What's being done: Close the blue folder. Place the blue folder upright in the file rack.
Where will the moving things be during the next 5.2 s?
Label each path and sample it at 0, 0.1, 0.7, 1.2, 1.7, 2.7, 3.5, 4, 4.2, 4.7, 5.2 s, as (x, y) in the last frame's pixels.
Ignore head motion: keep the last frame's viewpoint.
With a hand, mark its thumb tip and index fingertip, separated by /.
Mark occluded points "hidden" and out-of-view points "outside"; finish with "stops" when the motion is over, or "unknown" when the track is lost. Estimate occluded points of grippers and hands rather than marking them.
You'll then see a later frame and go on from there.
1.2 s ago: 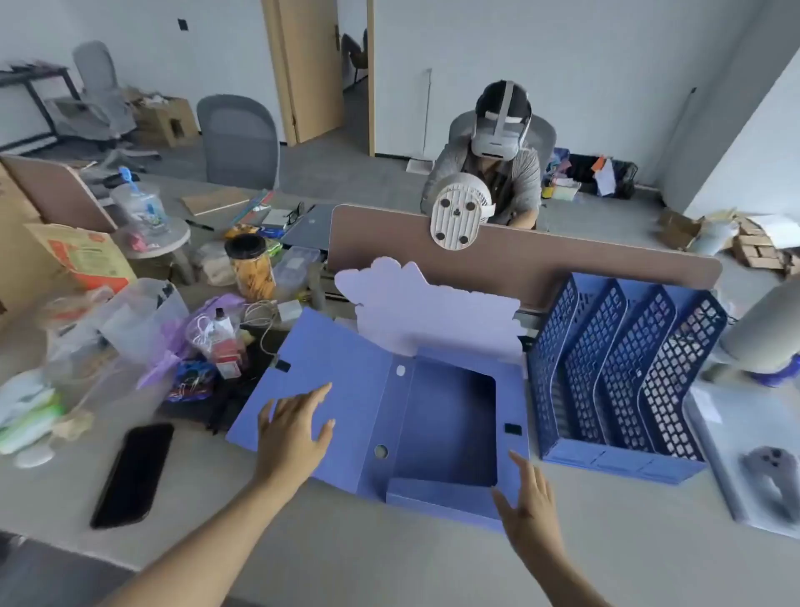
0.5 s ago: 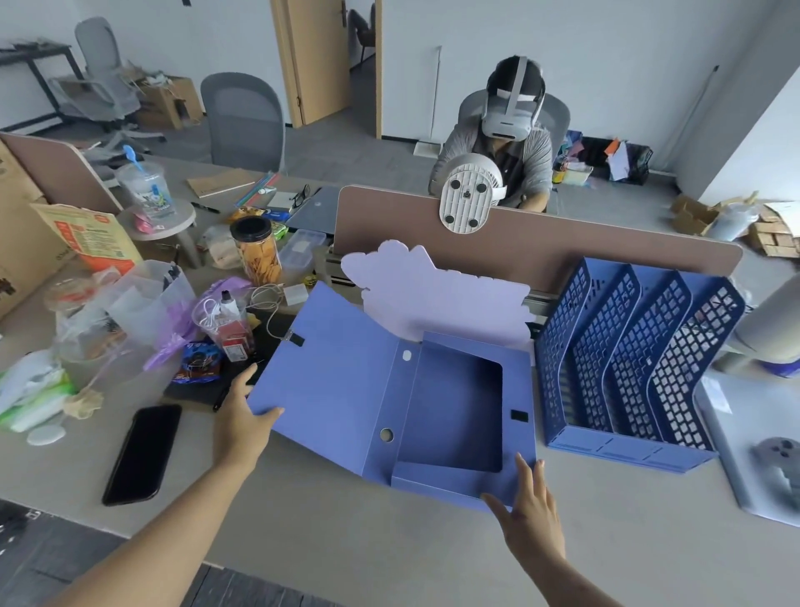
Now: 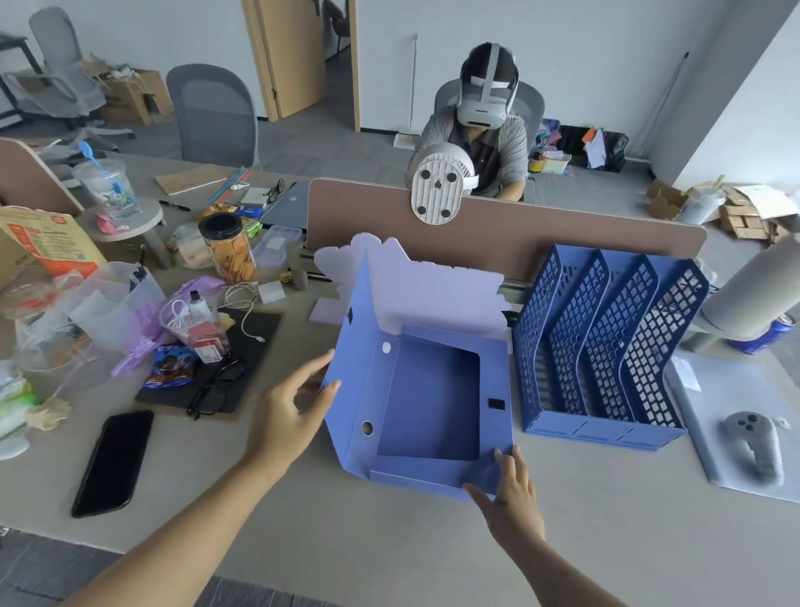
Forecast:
blue box folder: (425, 400) (437, 402) (445, 398) (451, 402) (455, 407) (447, 407) (527, 295) (674, 328) (664, 320) (635, 301) (616, 293)
left hand: (335, 386)/(334, 357) (374, 400)/(371, 364) (403, 379)/(375, 354) (432, 426)/(398, 384) (434, 436)/(407, 385) (436, 446)/(406, 370) (489, 367)/(452, 259) (644, 337)/(626, 284) (672, 284)/(629, 271) (648, 257)/(614, 255) (605, 320)/(588, 271)
right hand: (466, 484)/(498, 451) (475, 481)/(496, 455) (487, 412)/(498, 390) (501, 449)/(514, 421) (508, 481)/(507, 447) (480, 454)/(504, 402) (590, 316)/(623, 277) (702, 334)/(757, 315) (687, 329)/(741, 307) (624, 326)/(679, 304) (585, 360)/(637, 342)

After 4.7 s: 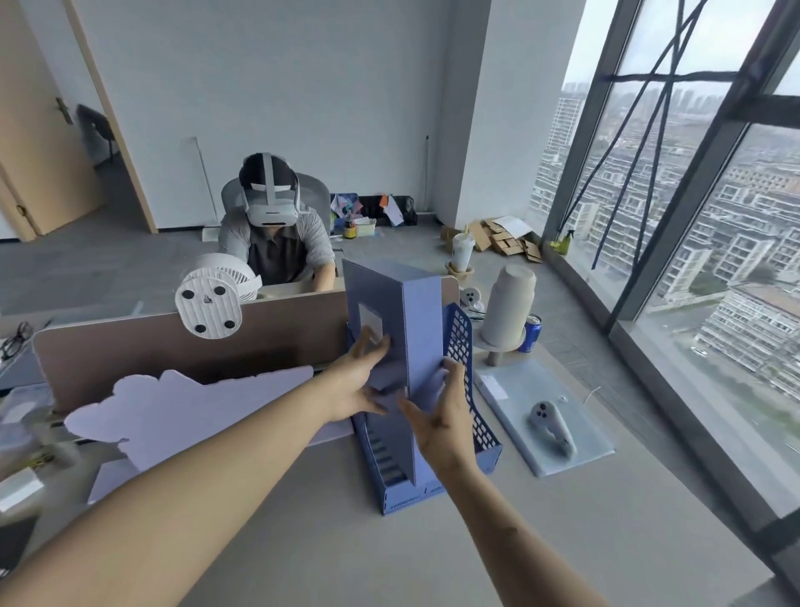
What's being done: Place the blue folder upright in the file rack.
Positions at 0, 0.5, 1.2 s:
blue box folder: (402, 369) (395, 361) (388, 379)
left hand: (396, 330)/(382, 328) (394, 389)/(370, 346) (388, 435)/(370, 385)
right hand: (400, 397)/(431, 362) (392, 431)/(426, 397) (385, 461)/(411, 426)

